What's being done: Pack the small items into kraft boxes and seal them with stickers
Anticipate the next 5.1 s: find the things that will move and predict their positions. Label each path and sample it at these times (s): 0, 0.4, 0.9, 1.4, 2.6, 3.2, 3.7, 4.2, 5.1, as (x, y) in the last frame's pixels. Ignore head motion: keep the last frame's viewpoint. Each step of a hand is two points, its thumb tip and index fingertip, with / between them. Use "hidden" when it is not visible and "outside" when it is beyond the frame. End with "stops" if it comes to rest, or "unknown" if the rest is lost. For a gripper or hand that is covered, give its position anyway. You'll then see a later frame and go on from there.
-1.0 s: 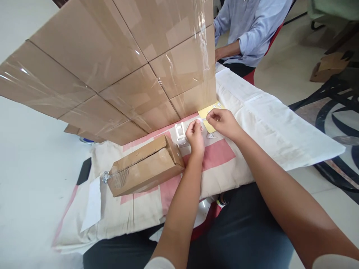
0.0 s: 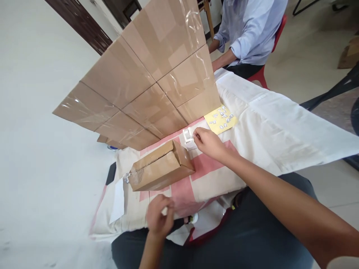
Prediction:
small white sticker: (194, 136) (183, 150) (180, 159) (175, 166) (182, 151) hidden hidden hidden (181, 150)
left hand: (172, 203)/(172, 205) (130, 174)/(127, 167) (139, 165)/(139, 167) (141, 164)/(137, 161) (142, 165)/(138, 165) stops
right hand: (195, 137)/(194, 140) (187, 150)/(185, 151) (179, 159)/(168, 143) (176, 165)/(166, 151) (186, 151)/(180, 152) (184, 153)/(179, 154) (182, 154)/(179, 154) (185, 156)/(179, 157) (184, 158)/(178, 143)

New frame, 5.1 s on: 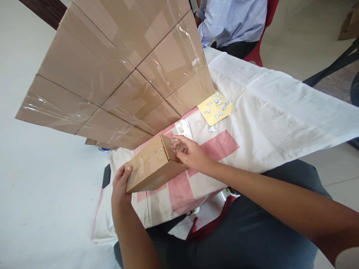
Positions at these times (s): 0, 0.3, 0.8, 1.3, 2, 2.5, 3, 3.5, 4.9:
taped kraft box: (155, 163) (156, 163) (156, 163) (156, 163) (114, 189) (177, 188) (268, 92) (220, 63) hidden
kraft box with notched flaps: hidden hidden hidden hidden (92, 143) (92, 143) (92, 143) (92, 143) (103, 140)
left hand: (133, 166)/(130, 165) (134, 166)/(130, 165) (134, 166)/(131, 165) (134, 166)/(131, 165) (128, 167)/(133, 161) (143, 185)/(153, 171) (172, 197)/(174, 185) (173, 196)/(175, 187) (111, 149)/(102, 143)
right hand: (178, 154)/(170, 138) (178, 154)/(169, 138) (177, 152)/(170, 136) (178, 151)/(173, 147) (174, 176)/(167, 136) (224, 201)/(218, 168) (283, 100)/(346, 58) (229, 72)/(257, 40) (113, 151)/(117, 141)

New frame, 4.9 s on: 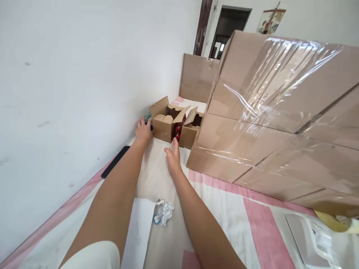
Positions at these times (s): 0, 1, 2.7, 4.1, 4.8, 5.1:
kraft box with notched flaps: (167, 123) (166, 125) hidden outside outside outside
green milk powder can: (148, 122) (146, 129) hidden hidden (258, 211) (265, 212)
left hand: (152, 133)/(151, 118) (148, 126)/(141, 124) unknown

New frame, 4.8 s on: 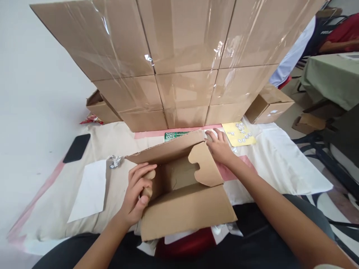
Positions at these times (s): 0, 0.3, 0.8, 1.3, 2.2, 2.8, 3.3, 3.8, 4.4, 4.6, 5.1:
kraft box with notched flaps: (182, 187) (173, 190) (177, 194) (184, 192) (179, 193) (181, 193) (179, 194) (178, 199) (177, 211) (173, 191) (173, 188)
green milk powder can: (178, 137) (183, 136) (177, 136) (166, 126) (160, 194) (162, 194) (167, 196) (167, 196) (167, 196) (167, 196) hidden
left hand: (145, 196)/(149, 192) (115, 203)/(124, 204) (119, 196)/(109, 199) (123, 201)/(114, 205) (118, 200)/(112, 205) (119, 197)/(114, 202) (119, 197)/(119, 198) (141, 183)/(134, 165) (134, 190)/(143, 185) (133, 189)/(143, 185) (142, 195)/(145, 186)
right hand: (205, 148)/(203, 142) (200, 152)/(199, 134) (183, 146)/(181, 127) (182, 192)/(176, 104) (173, 207)/(160, 173) (174, 196)/(168, 178) (202, 178)/(197, 181) (203, 174)/(205, 154) (216, 230)/(199, 166) (200, 218)/(198, 162) (198, 187)/(196, 158)

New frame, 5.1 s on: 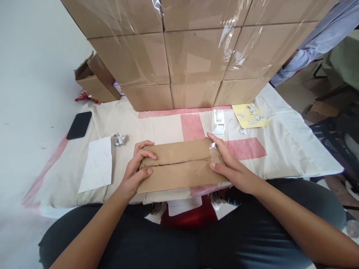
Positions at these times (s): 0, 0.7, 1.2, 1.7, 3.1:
kraft box with notched flaps: (181, 166) (185, 168) (194, 162) (187, 167) outside
left hand: (152, 168)/(154, 160) (152, 168)/(155, 162) (150, 167)/(153, 156) (145, 163)/(146, 150) (145, 160)/(155, 149)
right hand: (210, 161)/(208, 134) (209, 148)/(215, 146) (222, 140)/(214, 136) (243, 119)/(239, 121) outside

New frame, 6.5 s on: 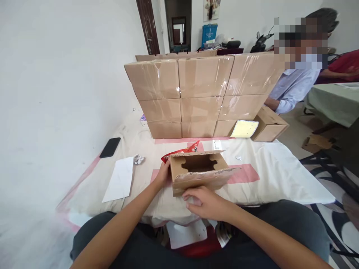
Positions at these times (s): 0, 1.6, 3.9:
kraft box with rough-edged flaps: (201, 171) (186, 168) (202, 178)
red snack packet: (181, 152) (204, 164) (198, 178)
left hand: (175, 156)/(178, 158) (186, 199)/(187, 184) (180, 189)/(173, 188)
right hand: (188, 205)/(182, 199) (206, 168)/(198, 158) (203, 181)/(212, 173)

